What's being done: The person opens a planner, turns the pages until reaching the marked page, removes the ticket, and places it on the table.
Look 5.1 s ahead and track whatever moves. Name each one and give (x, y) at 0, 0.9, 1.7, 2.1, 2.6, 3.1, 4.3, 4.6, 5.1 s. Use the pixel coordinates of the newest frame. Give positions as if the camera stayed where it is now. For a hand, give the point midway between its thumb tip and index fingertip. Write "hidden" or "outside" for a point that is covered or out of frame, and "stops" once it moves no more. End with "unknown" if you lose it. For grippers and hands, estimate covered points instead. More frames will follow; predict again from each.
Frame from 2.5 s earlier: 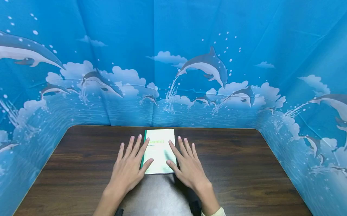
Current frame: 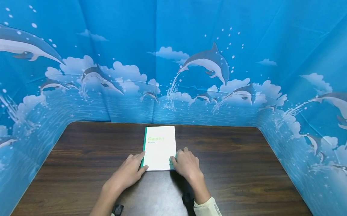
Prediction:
notebook with light green cover: (160, 148) (159, 147) (152, 147) (146, 147) (143, 147) stops
left hand: (142, 159) (142, 156) (127, 148) (116, 153) (104, 161) (99, 168) (102, 170) stops
right hand: (170, 161) (160, 147) (133, 163) (146, 158) (159, 155) (163, 160) (162, 129) (161, 131) (161, 132)

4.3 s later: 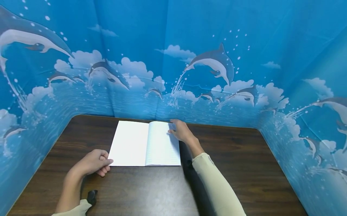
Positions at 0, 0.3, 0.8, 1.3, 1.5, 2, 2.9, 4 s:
right hand: (165, 126) (164, 129) (164, 129) (163, 130) (165, 131) (166, 132) (172, 126) (170, 119)

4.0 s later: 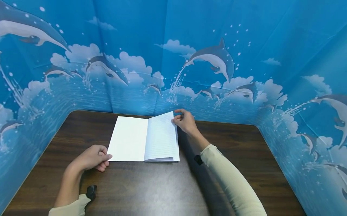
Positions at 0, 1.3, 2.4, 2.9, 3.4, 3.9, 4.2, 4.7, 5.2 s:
right hand: (169, 116) (159, 111) (136, 113) (123, 118) (120, 120) (121, 127) (122, 129) (123, 129) (125, 129)

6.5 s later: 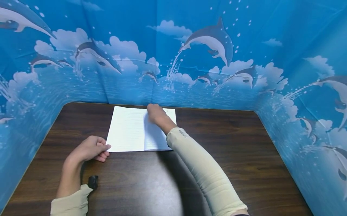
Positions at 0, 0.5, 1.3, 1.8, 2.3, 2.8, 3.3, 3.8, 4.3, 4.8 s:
right hand: (146, 114) (158, 118) (163, 117) (162, 116) (166, 116) (169, 116) (169, 115) (169, 113) (167, 111) (163, 107)

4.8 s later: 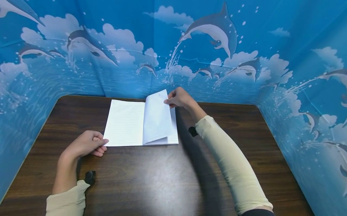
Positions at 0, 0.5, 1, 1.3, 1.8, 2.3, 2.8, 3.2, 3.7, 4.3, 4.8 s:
right hand: (162, 101) (153, 97) (144, 96) (137, 95) (127, 101) (119, 107) (117, 113) (120, 117) (125, 116) (145, 106) (155, 107)

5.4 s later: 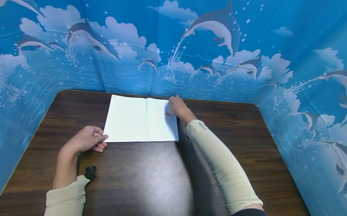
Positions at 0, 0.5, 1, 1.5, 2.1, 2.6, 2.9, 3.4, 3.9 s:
right hand: (163, 109) (163, 108) (162, 108) (166, 105) (168, 106) (167, 105) (165, 101) (159, 96) (149, 94)

